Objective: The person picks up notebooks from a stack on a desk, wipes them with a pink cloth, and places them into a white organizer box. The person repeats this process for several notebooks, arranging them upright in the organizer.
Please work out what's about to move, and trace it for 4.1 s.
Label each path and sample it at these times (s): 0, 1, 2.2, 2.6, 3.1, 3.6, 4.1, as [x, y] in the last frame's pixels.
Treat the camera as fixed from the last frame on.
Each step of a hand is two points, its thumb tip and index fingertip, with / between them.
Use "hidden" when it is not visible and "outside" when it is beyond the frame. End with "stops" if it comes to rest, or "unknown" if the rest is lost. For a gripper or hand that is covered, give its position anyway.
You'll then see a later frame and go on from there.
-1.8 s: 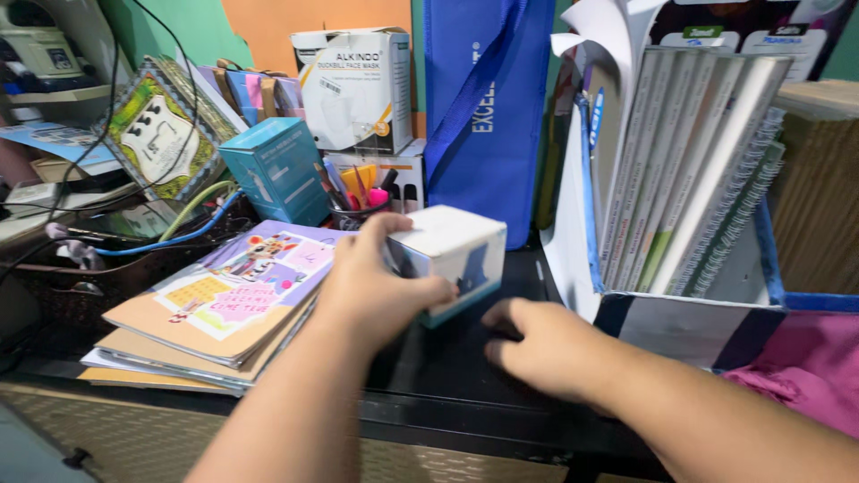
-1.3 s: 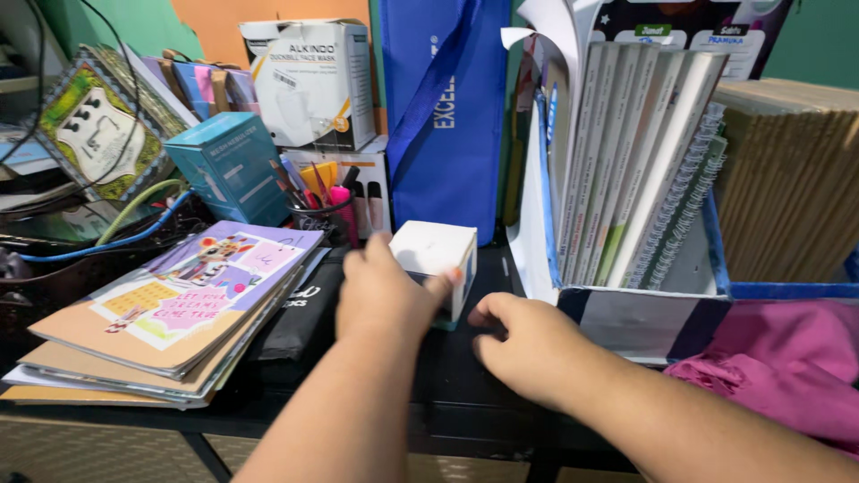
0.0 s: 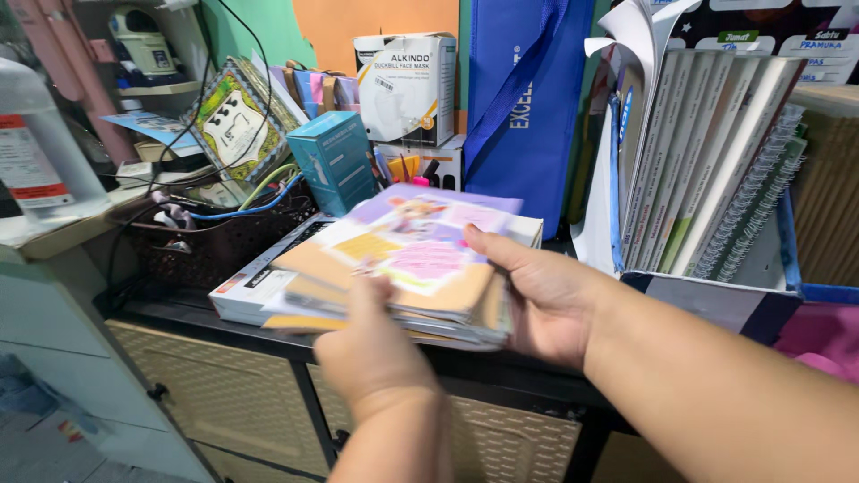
giraffe-cover notebook bunched with brown notebook: [405, 244] [571, 341] [511, 298] [509, 264] [505, 261] [523, 267] [796, 179]
stack of patterned notebooks and papers: [396, 322] [391, 356] [366, 305] [334, 275] [318, 279] [269, 290] [269, 290]
thin yellow notebook: [306, 322] outside hidden [387, 359] hidden hidden hidden
left hand: [373, 277]/[387, 285] [428, 316]/[472, 326] [378, 264]/[416, 271] [298, 265]/[316, 275] [261, 315]/[258, 334] [446, 209]/[478, 222] [645, 118]/[660, 99]
right hand: [471, 228]/[439, 259] [576, 301]/[598, 287] [545, 272]/[533, 276] [554, 243]/[544, 241] [552, 234]/[537, 233] [558, 232]/[535, 215] [765, 154]/[742, 131]

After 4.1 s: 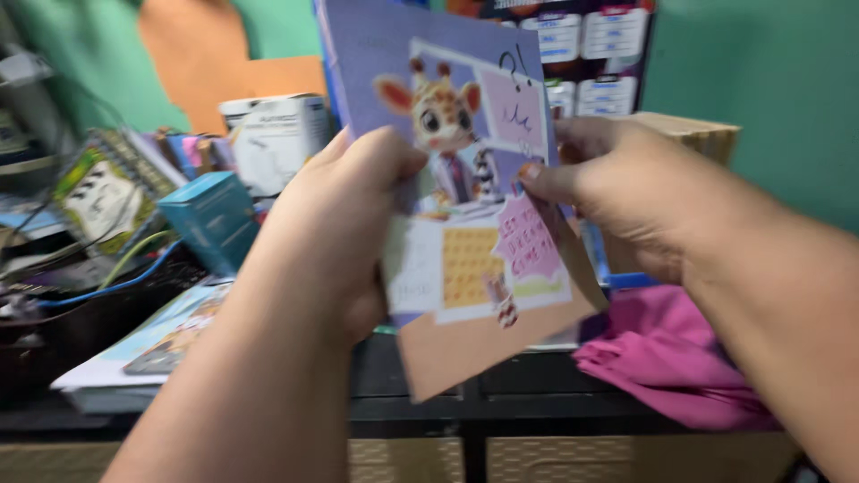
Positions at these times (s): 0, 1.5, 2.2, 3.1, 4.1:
giraffe-cover notebook bunched with brown notebook: [459, 201] [766, 104] [742, 128] hidden hidden
left hand: [406, 157]/[425, 140] [643, 190]/[660, 136] [647, 189]/[664, 157] [648, 191]/[668, 168] [190, 312]/[147, 313]
right hand: [523, 174]/[519, 155] [762, 115]/[759, 108] [735, 172]/[738, 162] [739, 185]/[725, 189] [377, 252]/[369, 249]

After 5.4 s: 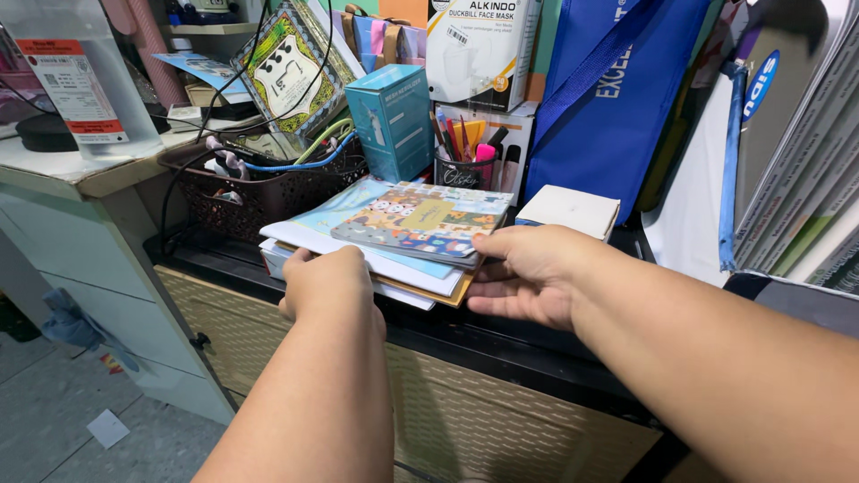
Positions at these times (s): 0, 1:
thin yellow notebook: [450, 291] [556, 180]
left hand: [358, 258]/[311, 249] [364, 239]/[310, 280]
right hand: [477, 240]/[471, 248] [602, 144]/[588, 138]

